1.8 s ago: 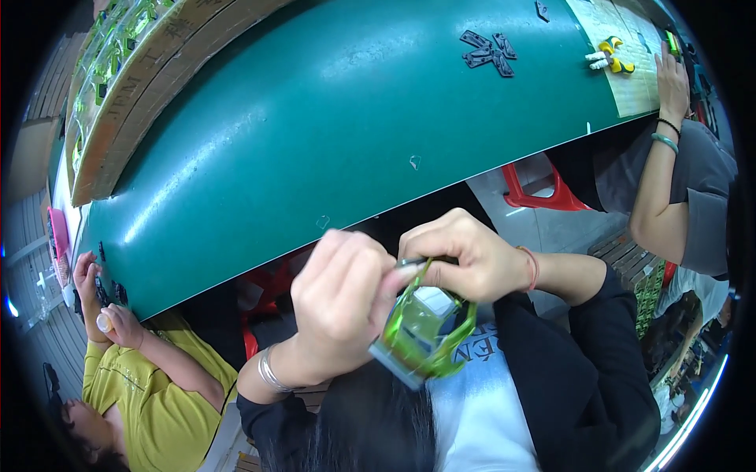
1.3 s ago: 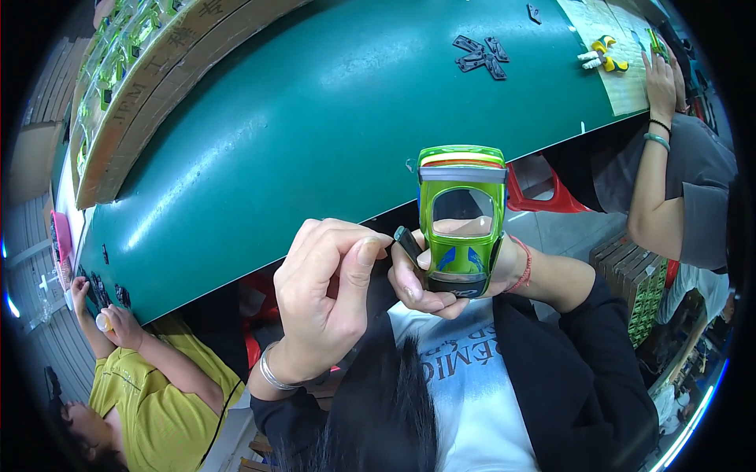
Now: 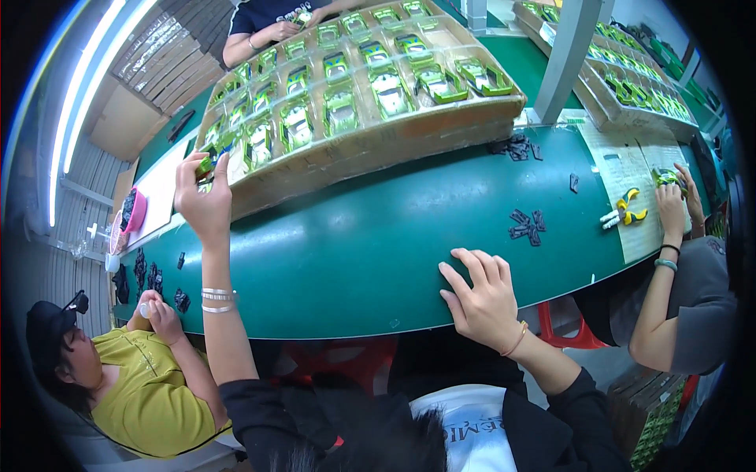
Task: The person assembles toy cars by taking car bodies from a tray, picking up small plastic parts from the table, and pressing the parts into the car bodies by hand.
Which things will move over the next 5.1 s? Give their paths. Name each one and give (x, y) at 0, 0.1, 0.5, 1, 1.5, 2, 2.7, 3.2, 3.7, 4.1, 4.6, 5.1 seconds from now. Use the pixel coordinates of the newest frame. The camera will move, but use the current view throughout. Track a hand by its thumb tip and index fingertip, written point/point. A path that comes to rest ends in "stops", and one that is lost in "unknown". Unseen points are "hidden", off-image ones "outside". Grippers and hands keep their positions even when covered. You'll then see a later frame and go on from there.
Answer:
green toy car body: (210, 163) (217, 160) (230, 161) (217, 178) hidden hidden hidden hidden hidden hidden hidden hidden
green toy car body: hidden hidden hidden hidden (192, 159) (432, 268) (456, 299) (462, 293) (453, 302) (449, 304) stops
small black plastic part: hidden hidden hidden hidden hidden hidden (520, 223) (466, 264) (461, 315) stops
left hand: (225, 158)/(208, 165) (227, 158)/(213, 164) (223, 159)/(227, 164) (203, 175)/(198, 177) (194, 172)/(182, 155) (442, 289)/(466, 280) (516, 227)/(523, 213) (458, 266)/(463, 252) (438, 323)/(453, 315) (436, 331)/(451, 313) (437, 340)/(454, 321) (438, 333)/(452, 315)
right hand: (449, 295)/(449, 269) (450, 295)/(449, 269) (461, 294)/(452, 267) (456, 290)/(450, 263) (451, 292)/(446, 268) (460, 284)/(460, 251) (480, 313)/(483, 306) (484, 312)/(481, 308) (476, 324)/(479, 321) stops

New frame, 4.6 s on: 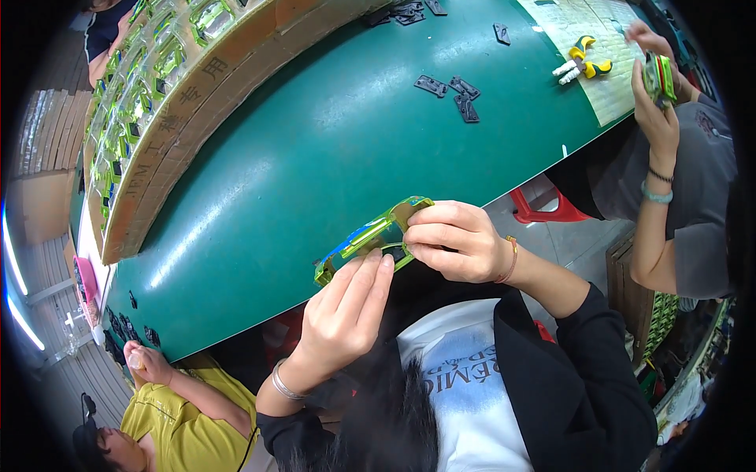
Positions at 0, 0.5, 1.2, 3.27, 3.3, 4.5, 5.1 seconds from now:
green toy car body: (373, 241) (373, 241) (373, 242) (371, 219) (370, 221) (365, 204) (368, 247)
left hand: (375, 286)/(385, 259) (372, 279)/(378, 252) (380, 287)/(389, 260) (376, 259)/(374, 249) (375, 259)/(372, 249) (366, 247)/(366, 239) (372, 267)/(362, 247)
right hand: (417, 252)/(421, 250) (419, 254)/(419, 251) (417, 258)/(409, 254) (404, 244)/(393, 243) (405, 242)/(393, 241) (392, 232)/(380, 231) (399, 273)/(389, 260)

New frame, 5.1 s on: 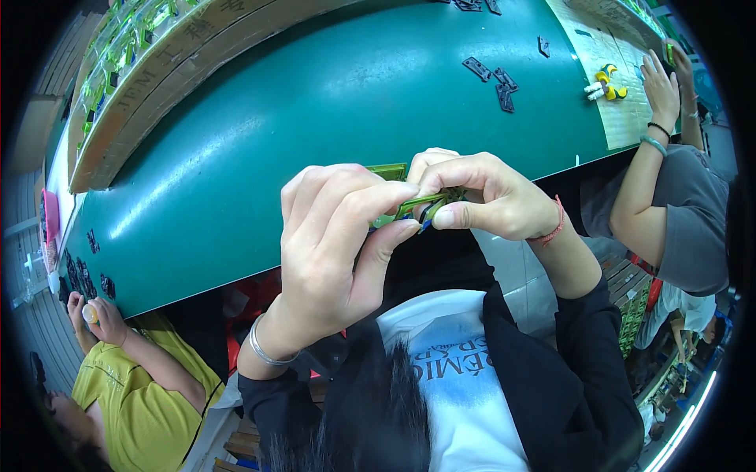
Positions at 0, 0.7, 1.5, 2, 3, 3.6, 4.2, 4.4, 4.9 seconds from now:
green toy car body: (404, 201) (397, 175) (395, 172) (392, 172) (395, 170) (389, 181) (395, 214) (399, 225) (402, 250)
left hand: (404, 224)/(409, 195) (396, 227)/(404, 214) (390, 217)/(387, 207) (389, 219)/(389, 206) (396, 214)/(404, 206) (383, 215)/(394, 204) (394, 198)/(378, 158) (378, 172)/(369, 143) (375, 196)/(370, 167)
right hand: (431, 235)/(417, 222) (423, 214)/(407, 205) (414, 212)/(406, 202) (420, 213)/(412, 201) (426, 204)/(420, 202) (425, 214)/(425, 202) (448, 215)/(433, 220) (460, 184)/(425, 229) (441, 198)/(421, 247)

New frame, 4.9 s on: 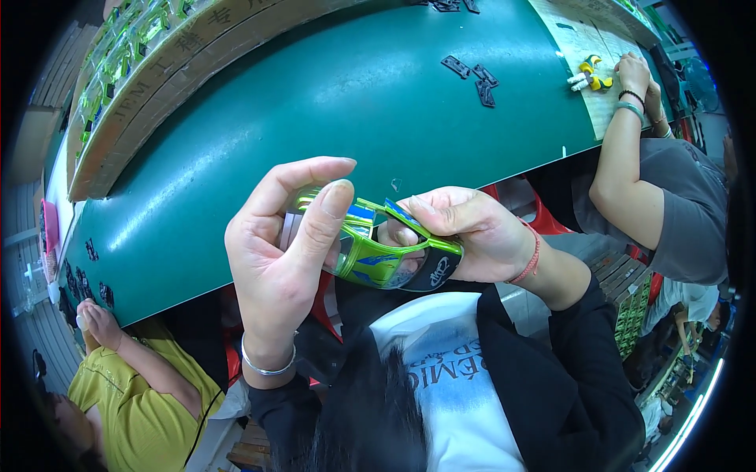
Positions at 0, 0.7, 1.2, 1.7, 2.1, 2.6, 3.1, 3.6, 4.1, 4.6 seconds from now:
green toy car body: (376, 242) (372, 183) (360, 180) (354, 181) (361, 183) (382, 262) (383, 263) (390, 162) (372, 177) (368, 176)
left hand: (345, 188)/(342, 162) (378, 231)/(374, 194) (362, 215)/(371, 202) (356, 221)/(360, 208) (361, 217)/(372, 202) (343, 208)/(356, 188) (356, 228)/(361, 201) (387, 197)/(386, 175) (436, 14)/(452, 8) (413, 9)/outside
right hand: (415, 190)/(396, 239) (406, 228)/(404, 210) (395, 214)/(382, 201) (389, 206)/(379, 197) (389, 213)/(385, 202) (404, 211)/(396, 254) (423, 221)/(392, 260) (409, 197)/(408, 183) (407, 167)/(384, 137) (408, 164)/(383, 134)

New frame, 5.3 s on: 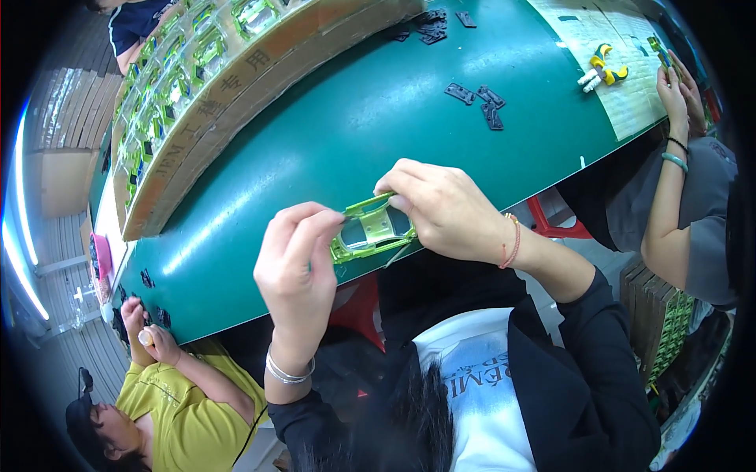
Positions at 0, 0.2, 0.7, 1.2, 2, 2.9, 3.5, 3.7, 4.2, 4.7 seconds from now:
green toy car body: (373, 229) (378, 226) (386, 224) (382, 227) (382, 230) (378, 236) (384, 240) (385, 252) (381, 252) (384, 258)
small black plastic part: (346, 218) (368, 209) (382, 202) (377, 206) (373, 210) (370, 212) hidden hidden hidden hidden
left hand: (331, 226)/(333, 216) (352, 223)/(356, 213) (366, 218)/(372, 211) (360, 222)/(364, 218) (358, 228)/(362, 223) (350, 224)/(353, 226) (355, 229)/(350, 217) (363, 239)/(364, 235) (357, 239)/(352, 239) (366, 244)/(363, 243)
right hand: (398, 200)/(389, 195) (401, 195)/(389, 191) (402, 191)/(393, 191) (395, 190)/(388, 191) (398, 198)/(385, 195) (391, 202)/(383, 201) (389, 212)/(389, 211) (389, 225)/(386, 222) stops

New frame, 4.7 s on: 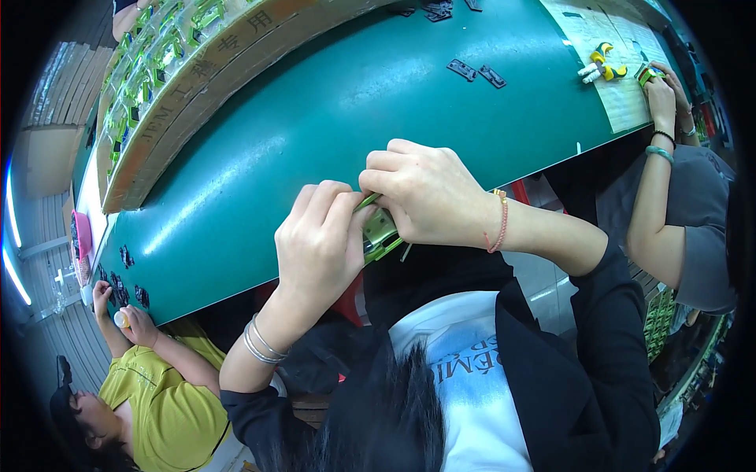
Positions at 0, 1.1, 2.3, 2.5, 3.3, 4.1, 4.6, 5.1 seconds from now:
green toy car body: (377, 229) (403, 195) (393, 240) (398, 239) (374, 209) (368, 223) (474, 289) (467, 251)
small black plastic part: hidden hidden hidden hidden hidden (376, 176) (393, 256) (395, 257)
left hand: (359, 214)/(355, 211) (282, 231)/(329, 175) (373, 235)/(371, 210) (379, 234)/(373, 217) (348, 194)/(350, 188) (374, 238)/(349, 191) (331, 279)/(338, 250) (374, 261)/(375, 251)
right hand: (386, 200)/(380, 194) (413, 210)/(376, 227) (415, 209)/(400, 194) (417, 219)/(402, 199) (386, 184)/(371, 175) (391, 182)/(393, 175) (397, 271)/(377, 254) (409, 274)/(398, 292)

